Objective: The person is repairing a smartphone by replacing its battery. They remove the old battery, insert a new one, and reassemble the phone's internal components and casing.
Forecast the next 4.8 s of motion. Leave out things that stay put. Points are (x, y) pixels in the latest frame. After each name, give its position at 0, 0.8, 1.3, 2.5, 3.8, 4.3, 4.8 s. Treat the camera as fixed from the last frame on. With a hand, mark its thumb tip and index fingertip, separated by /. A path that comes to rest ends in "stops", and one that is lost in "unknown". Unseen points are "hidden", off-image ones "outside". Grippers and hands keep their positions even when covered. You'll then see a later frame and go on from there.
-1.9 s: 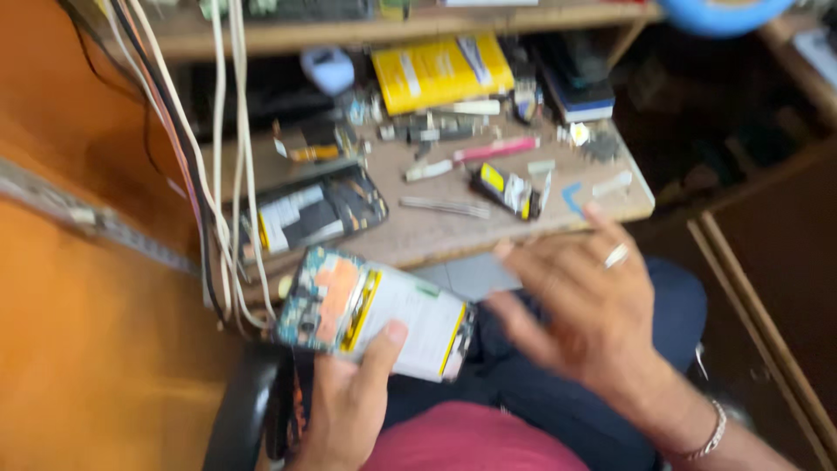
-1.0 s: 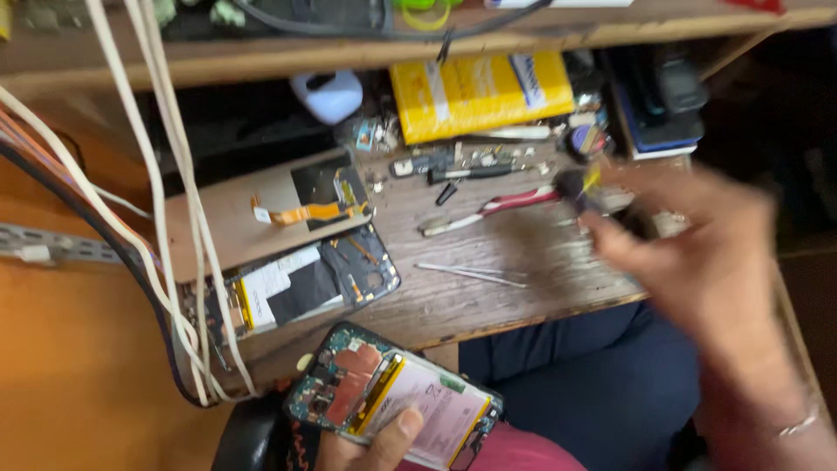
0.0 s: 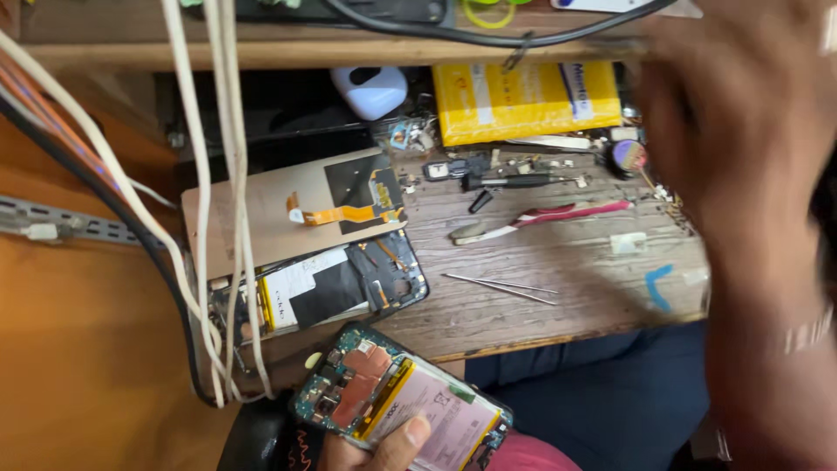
opened smartphone with green circuit board and battery: (400, 406) (420, 401) (410, 402) (442, 427) (422, 400) (434, 385) (419, 396)
black plastic phone midframe: (324, 285) (324, 285) (324, 285) (348, 295) (542, 282) (569, 254) (544, 278)
small orange flex cable with button: (388, 253) (388, 253) (388, 253) (388, 253) hidden hidden (594, 242)
metal tweezers: (500, 287) (510, 216) (535, 213) stops
left hand: (411, 424)/(386, 355) (436, 425)/(437, 389) (429, 427)/(413, 356) (456, 455)/(473, 411) (435, 424)/(422, 364) (454, 410)/(468, 380) (442, 426)/(446, 378)

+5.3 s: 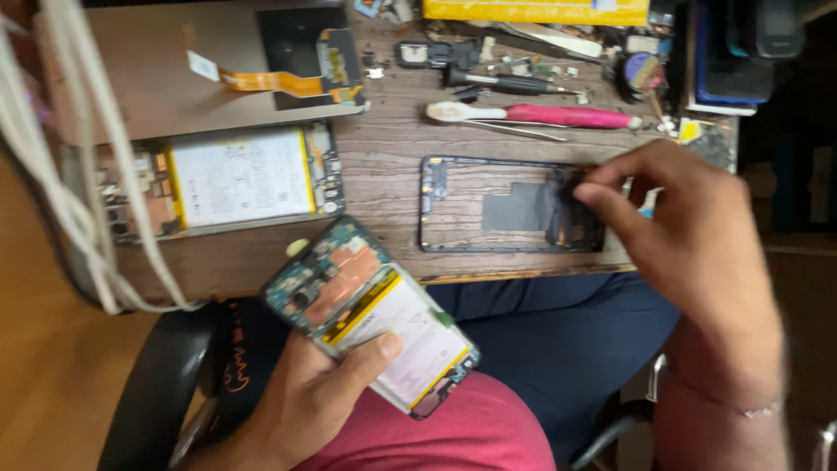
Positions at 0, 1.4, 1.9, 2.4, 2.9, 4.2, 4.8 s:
opened smartphone with green circuit board and battery: (371, 318) (462, 362) (482, 369) (486, 372) (491, 364) (491, 358) (490, 352)
small orange flex cable with button: hidden (477, 412) (486, 416) (473, 398) (485, 393) (490, 387) (428, 346)
left hand: (390, 345)/(402, 305) (473, 391)/(493, 368) (478, 403)/(500, 363) (486, 420)/(513, 339) (487, 413)/(466, 391) (484, 410)/(452, 392) (479, 406)/(458, 386)
right hand: (591, 193)/(608, 179) (501, 421)/(481, 377) (486, 400)/(497, 379) (467, 396)/(476, 362) (480, 381)/(480, 354) (488, 365)/(490, 346) (485, 360)/(486, 355)

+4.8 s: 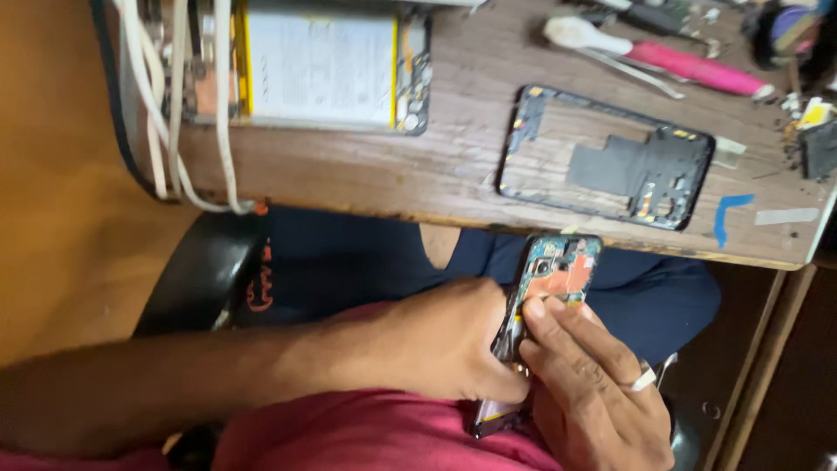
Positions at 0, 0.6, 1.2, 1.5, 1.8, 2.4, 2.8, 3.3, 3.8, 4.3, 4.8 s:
opened smartphone with green circuit board and battery: (539, 332) (468, 252) (490, 243) (508, 236) (509, 222) (518, 205) (527, 223) (518, 196) (527, 218) (531, 309) (539, 352)
black plastic phone midframe: (605, 157) (605, 157) (702, 170) (825, 190) (747, 301) (675, 372) (662, 260) (610, 194) (530, 210) (521, 309) (521, 349)
small orange flex cable with button: (486, 320) (436, 269) (452, 253) (473, 249) (472, 244) (486, 229) (503, 253) (521, 241) (508, 262) (489, 345) hidden
left hand: (521, 387)/(496, 360) (472, 306)/(487, 270) (494, 316)/(508, 256) (481, 224)/(514, 222) (433, 139)/(525, 190) (450, 137)/(527, 160) (454, 155)/(531, 157) (451, 153)/(551, 165) (501, 186)/(540, 203) (530, 277)/(539, 253) (551, 318)/(546, 296)
right hand: (536, 341)/(543, 337) (667, 261)/(750, 132) (747, 271)/outside outside outside (631, 364)/(593, 300) (587, 340)/(732, 202) (557, 272)/(671, 143) (495, 292)/(627, 138) (597, 317)/(548, 299) (590, 351)/(541, 338)

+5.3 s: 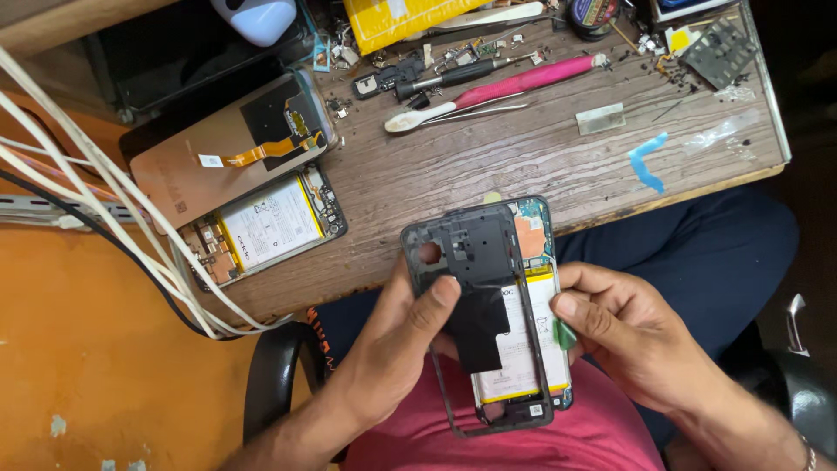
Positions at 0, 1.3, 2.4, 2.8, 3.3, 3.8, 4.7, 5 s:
opened smartphone with green circuit board and battery: (513, 309) (548, 349) (570, 314) (591, 300) (593, 288) (601, 305) (591, 297) (571, 317)
black plastic phone midframe: (476, 318) (438, 384) (489, 363) (488, 360) (502, 351) (519, 335) (494, 356) (488, 370)
left hand: (440, 287)/(453, 242) (442, 332)/(450, 320) (452, 365)/(482, 295) (455, 365)/(475, 291) (460, 349)/(472, 298) (465, 347)/(457, 345) (454, 347)/(471, 319) (449, 362)/(481, 331)
right hand: (565, 295)/(529, 300) (599, 359)/(577, 336) (597, 327)/(589, 316) (612, 329)/(612, 309) (619, 317)/(611, 305) (643, 313)/(620, 299) (626, 322)/(616, 303) (605, 336)/(596, 319)

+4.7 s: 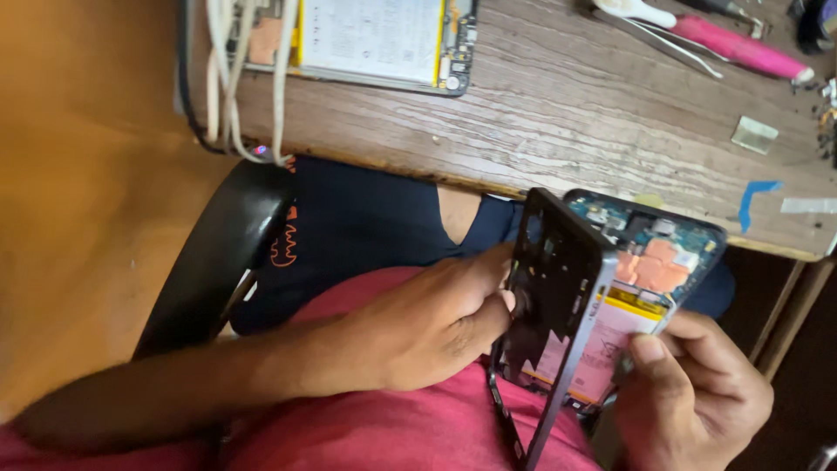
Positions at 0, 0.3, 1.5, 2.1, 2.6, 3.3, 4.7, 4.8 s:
opened smartphone with green circuit board and battery: (620, 304) (594, 313) (626, 153) (634, 145) stops
black plastic phone midframe: (549, 327) (531, 337) (436, 273) (437, 271) (431, 270) (426, 261) (415, 250) (409, 251)
small orange flex cable with button: hidden hidden (598, 179) (607, 155) hidden hidden (542, 159) (542, 149)
left hand: (507, 301)/(531, 280) (487, 311)/(538, 296) (470, 227)/(517, 236) (485, 240)/(513, 236) (490, 248)/(510, 235) (487, 243)/(504, 232) (453, 218)/(476, 214) (466, 233)/(476, 221)
right hand: (650, 340)/(646, 320) (628, 344)/(623, 326) (646, 165)/(678, 122) (615, 169)/(627, 136) (609, 147)/(614, 134) (649, 143)/(672, 132) (570, 184)/(597, 180) (556, 186)/(581, 178)

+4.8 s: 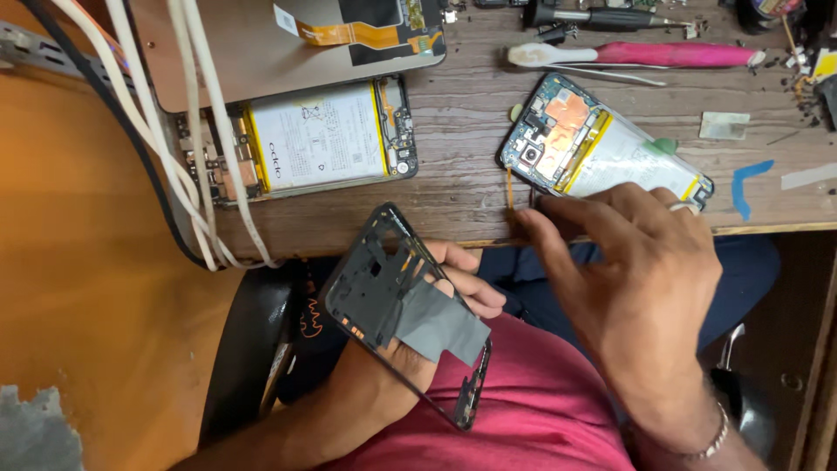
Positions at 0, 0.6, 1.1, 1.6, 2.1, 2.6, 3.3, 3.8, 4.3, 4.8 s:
black plastic phone midframe: (409, 317) (404, 313) (404, 312) (417, 316) (447, 361) (459, 395) (482, 411) (504, 407) (522, 400) (522, 393)
small orange flex cable with button: (510, 196) (504, 202) (506, 201) (501, 256) (496, 311) (491, 366) (500, 366) (507, 366) (522, 355) (520, 349)
left hand: (456, 292)/(469, 271) (454, 301)/(465, 268) (436, 275)/(458, 261) (455, 288)/(467, 262) (491, 325)/(508, 298) (410, 380)/(450, 295) (421, 358)/(461, 332) (437, 358)/(481, 326) (459, 354)/(505, 319) (459, 341)/(503, 316)
right hand: (533, 226)/(554, 215) (540, 220)/(558, 209) (538, 216)/(559, 220) (514, 333)/(517, 321) (520, 348)/(526, 337) (515, 376)/(532, 358) (504, 363)/(519, 352) (527, 351)/(545, 335) (540, 346)/(545, 333) (530, 343)/(541, 328)

